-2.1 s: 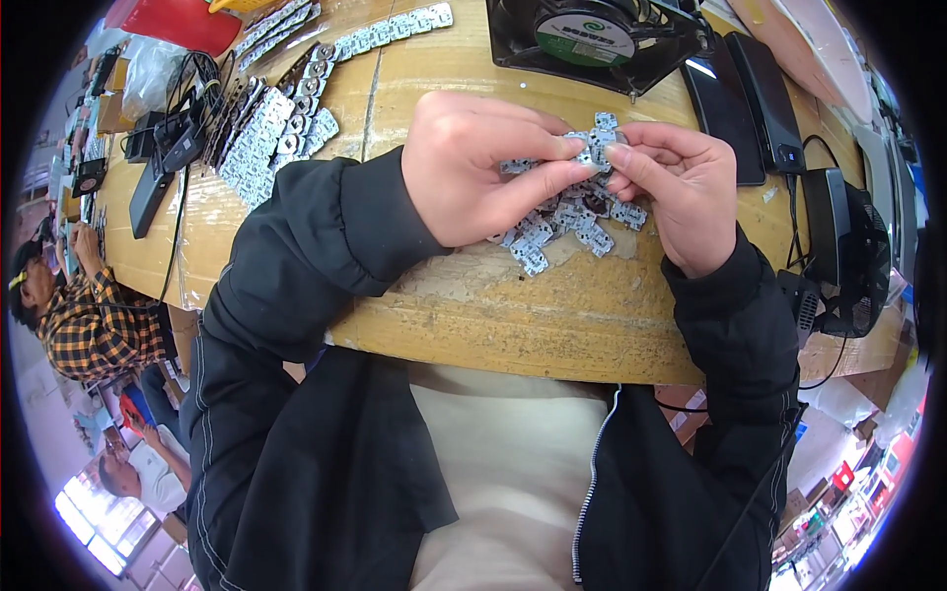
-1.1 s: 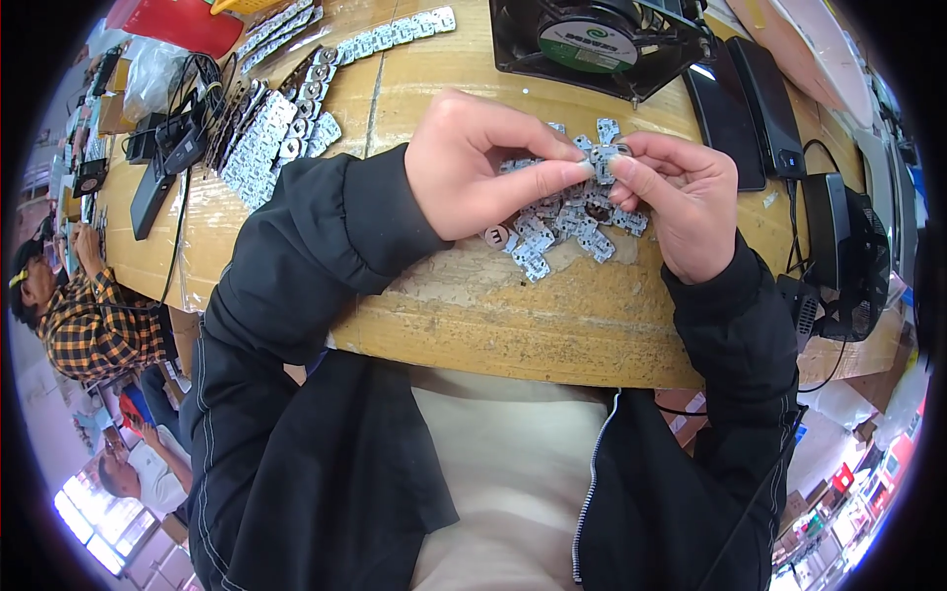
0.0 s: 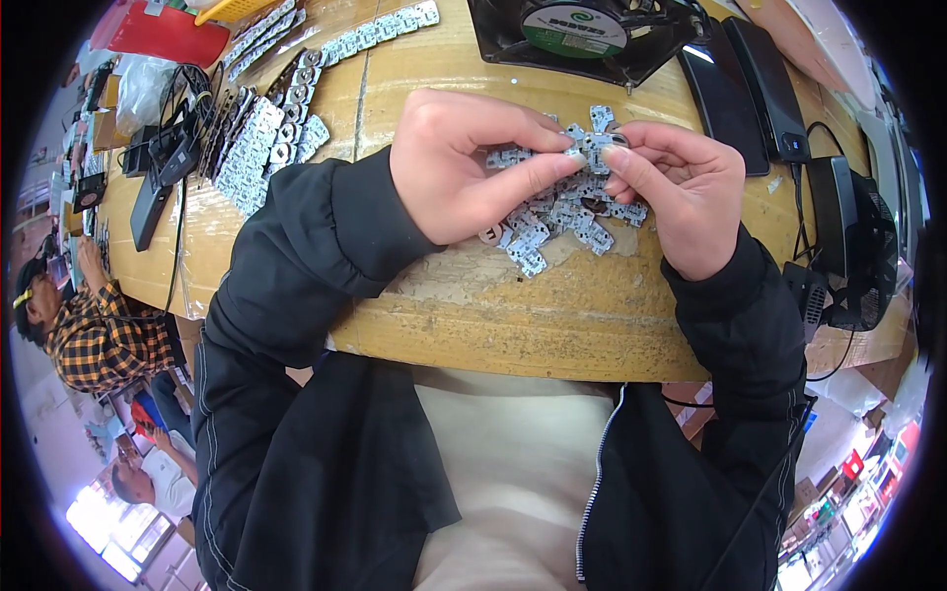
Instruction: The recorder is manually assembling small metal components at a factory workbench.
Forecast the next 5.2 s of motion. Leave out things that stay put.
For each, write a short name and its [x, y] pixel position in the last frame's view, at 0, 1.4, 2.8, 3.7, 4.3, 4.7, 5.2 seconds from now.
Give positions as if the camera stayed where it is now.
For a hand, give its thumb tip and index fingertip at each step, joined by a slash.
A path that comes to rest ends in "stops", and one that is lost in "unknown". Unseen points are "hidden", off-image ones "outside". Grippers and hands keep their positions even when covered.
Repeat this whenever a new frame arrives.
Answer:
short white circuit board strip: [562, 155] [565, 169] [557, 159] [560, 157] [561, 164] [554, 163] [557, 195]
left hand: [565, 168]/[557, 153] [569, 192]/[560, 172] [566, 177]/[563, 159] [567, 174]/[562, 151] [566, 185]/[563, 159] [565, 181]/[558, 153] [570, 222]/[577, 192]

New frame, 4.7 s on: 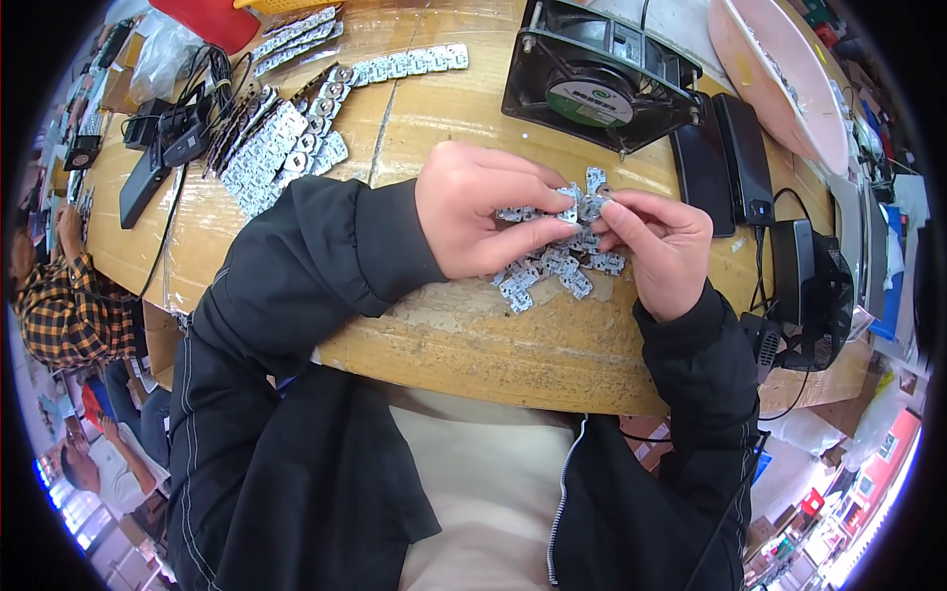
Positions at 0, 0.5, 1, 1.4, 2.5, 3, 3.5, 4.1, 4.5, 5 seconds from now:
short white circuit board strip: [550, 211] [553, 240] [536, 235] [535, 252] [539, 228] [542, 218] [542, 210] [543, 225] stops
silver coin cell battery: hidden [599, 214] [588, 221] [604, 205] [593, 224] [589, 225] [583, 221] [579, 223] [578, 222] [576, 229]
left hand: [560, 228]/[558, 203] [560, 265]/[571, 239] [558, 253]/[565, 224] [552, 272]/[566, 246] [550, 252]/[576, 201] [555, 254]/[575, 188] [557, 236]/[571, 210] [531, 221]/[554, 210] [532, 227]/[557, 212] [536, 230]/[555, 217]
right hand: [610, 206]/[600, 191] [602, 211]/[595, 207] [601, 213]/[593, 209] [617, 209]/[609, 201] [608, 215]/[597, 210] [600, 221]/[594, 214] [594, 222]/[585, 210] [596, 241]/[593, 228] [595, 236]/[595, 218] [589, 246]/[586, 230]

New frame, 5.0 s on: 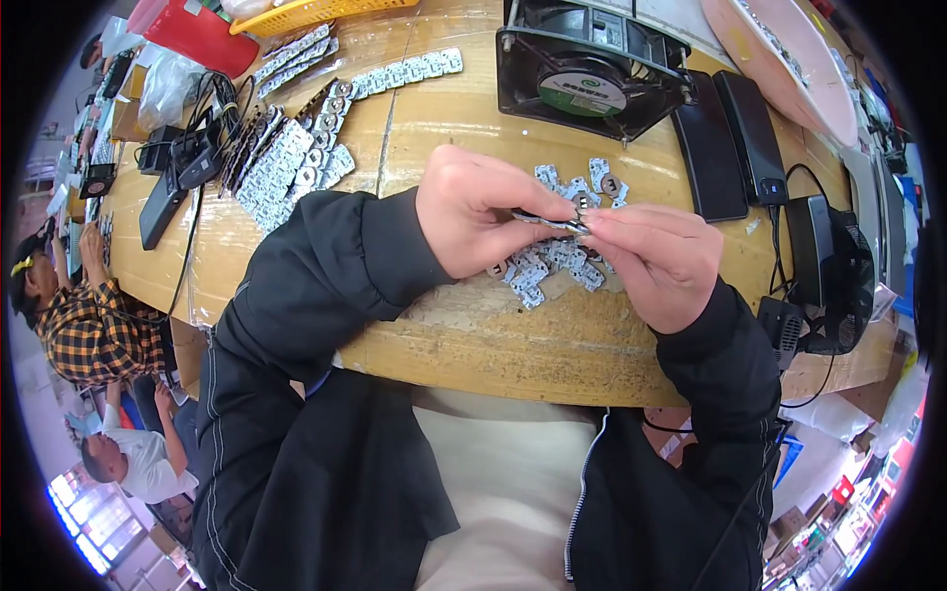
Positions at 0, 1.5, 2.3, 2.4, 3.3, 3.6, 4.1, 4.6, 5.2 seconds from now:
short white circuit board strip: [552, 223] [563, 195] [580, 204] [582, 201] [553, 188] [557, 207] [565, 234] [562, 246] [575, 223]
silver coin cell battery: [584, 223] [598, 201] hidden hidden hidden [593, 214] [601, 213] [611, 218] [599, 227]
left hand: [545, 227]/[563, 212] [556, 207]/[560, 189] [556, 202]/[574, 190] [553, 205]/[571, 192] [546, 194]/[561, 177] [560, 212]/[567, 193] [567, 245]/[575, 232] [556, 251]/[573, 238] [570, 241]/[578, 214]
right hand: [600, 239]/[594, 223] [614, 211]/[611, 192] [610, 197]/[593, 187] [607, 198]/[590, 188] [625, 187]/[603, 177] [612, 216]/[602, 203] [609, 219]/[606, 213] [632, 215]/[622, 204] [613, 233]/[606, 224]

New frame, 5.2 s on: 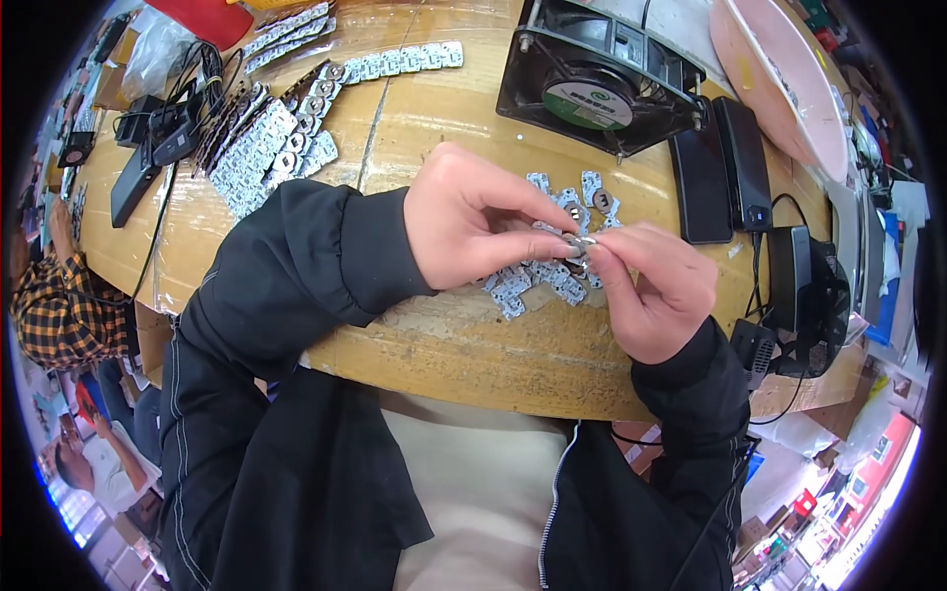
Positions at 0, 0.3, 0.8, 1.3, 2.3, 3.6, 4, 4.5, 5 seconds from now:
short white circuit board strip: [562, 235] [579, 219] [579, 229] [576, 219] [559, 204] [555, 191] [558, 182] [534, 167] [521, 211]
silver coin cell battery: [587, 241] hidden hidden hidden hidden [631, 198] [575, 238] hidden hidden
small white circuit board: hidden hidden hidden hidden hidden hidden hidden [535, 255] [568, 260]
left hand: [556, 252]/[566, 226] [554, 225]/[572, 199] [548, 225]/[572, 212] [538, 221]/[563, 208] [540, 204]/[559, 188] [548, 210]/[553, 188] [556, 188]/[563, 171] [535, 156]/[566, 155] [543, 277]/[570, 238]
right hand: [600, 248]/[595, 238] [611, 223]/[601, 211] [608, 230]/[594, 216] [598, 216]/[586, 205] [604, 216]/[589, 207] [646, 189]/[623, 189] [591, 229]/[598, 257] [574, 265]/[556, 244] [623, 294]/[584, 264]

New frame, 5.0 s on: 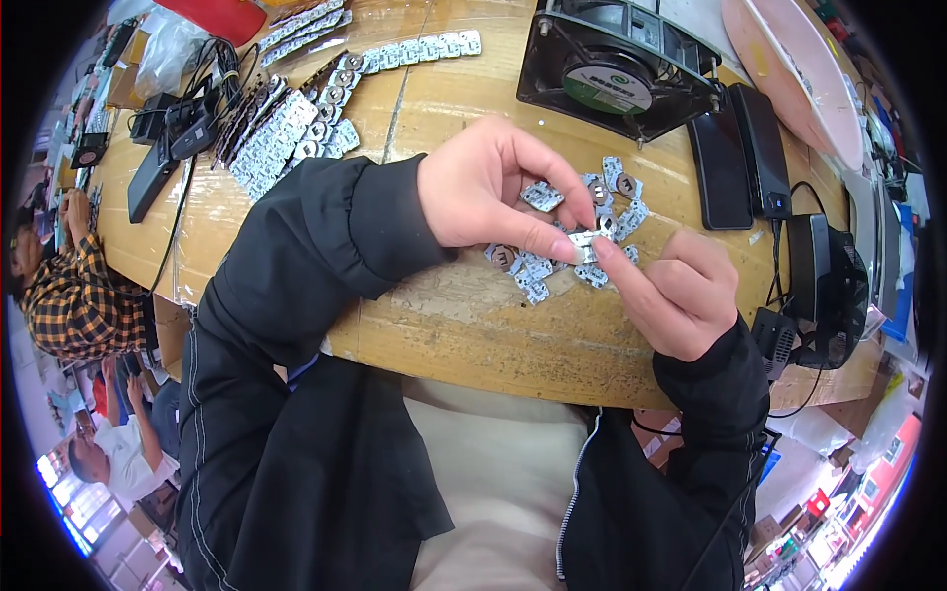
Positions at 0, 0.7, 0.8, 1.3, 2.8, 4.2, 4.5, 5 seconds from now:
short white circuit board strip: [542, 195] [534, 199] [534, 200] [530, 152] [593, 216] [588, 207] hidden hidden
silver coin cell battery: hidden hidden hidden hidden [610, 216] hidden [654, 164] [618, 170]
long circuit board strip with round battery holders: [329, 106] [329, 106] [329, 106] [329, 106] [329, 106] [329, 106] [329, 106] [347, 71]
left hand: [564, 261]/[590, 222] [566, 262]/[582, 230] [568, 267]/[579, 233] [550, 154]/[573, 138] [579, 216]/[580, 203] [577, 214]/[582, 201] [578, 202]/[556, 189] [351, 83]/[327, 93]
right hand: [644, 280]/[605, 247] [644, 282]/[610, 247] [644, 282]/[609, 250] [636, 221]/[627, 180] [608, 229]/[600, 206] [603, 222]/[593, 203] [654, 169]/[655, 156] [624, 176]/[625, 162]

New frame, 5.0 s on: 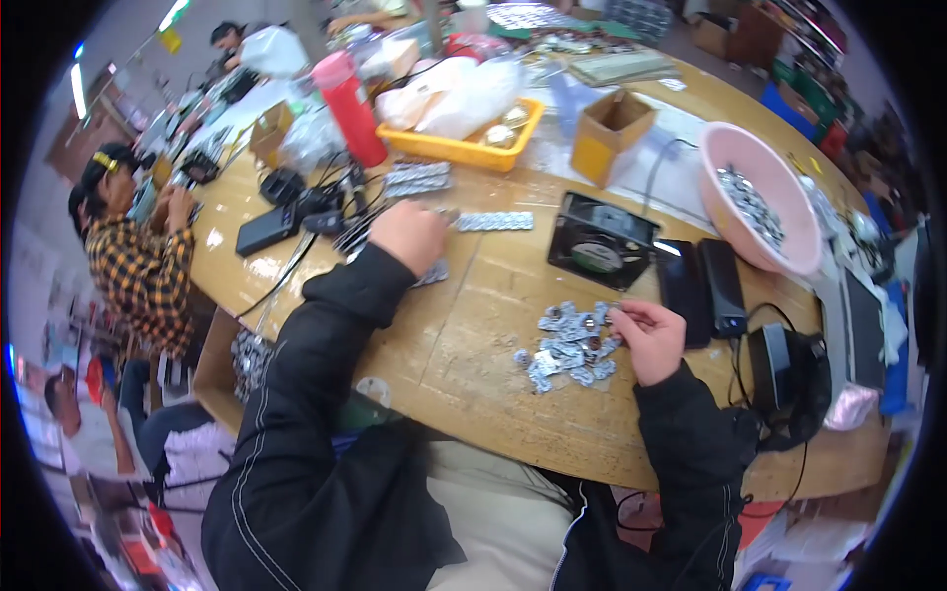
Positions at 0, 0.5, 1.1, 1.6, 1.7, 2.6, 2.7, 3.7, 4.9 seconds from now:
silver coin cell battery: [610, 312] [625, 296] [613, 323] [607, 326] [607, 323] hidden hidden [610, 325] hidden
long circuit board strip with round battery holders: [445, 220] [593, 318] [581, 317] [575, 324] [574, 314] [571, 301] [570, 300] [586, 317] [593, 324]
left hand: [446, 229]/[428, 230] [601, 337]/[600, 298] [578, 336]/[587, 308] [578, 335]/[590, 314] [577, 327]/[588, 313] [551, 327]/[585, 310] [549, 330]/[584, 308] [575, 327]/[588, 314] [562, 329]/[588, 315]
right hand: [612, 315]/[615, 306] [622, 305]/[619, 299] [615, 331]/[609, 320] [615, 332]/[611, 318] [619, 330]/[614, 314] [618, 335]/[612, 319] [617, 336]/[610, 320] [618, 332]/[616, 316] [618, 326]/[610, 317]

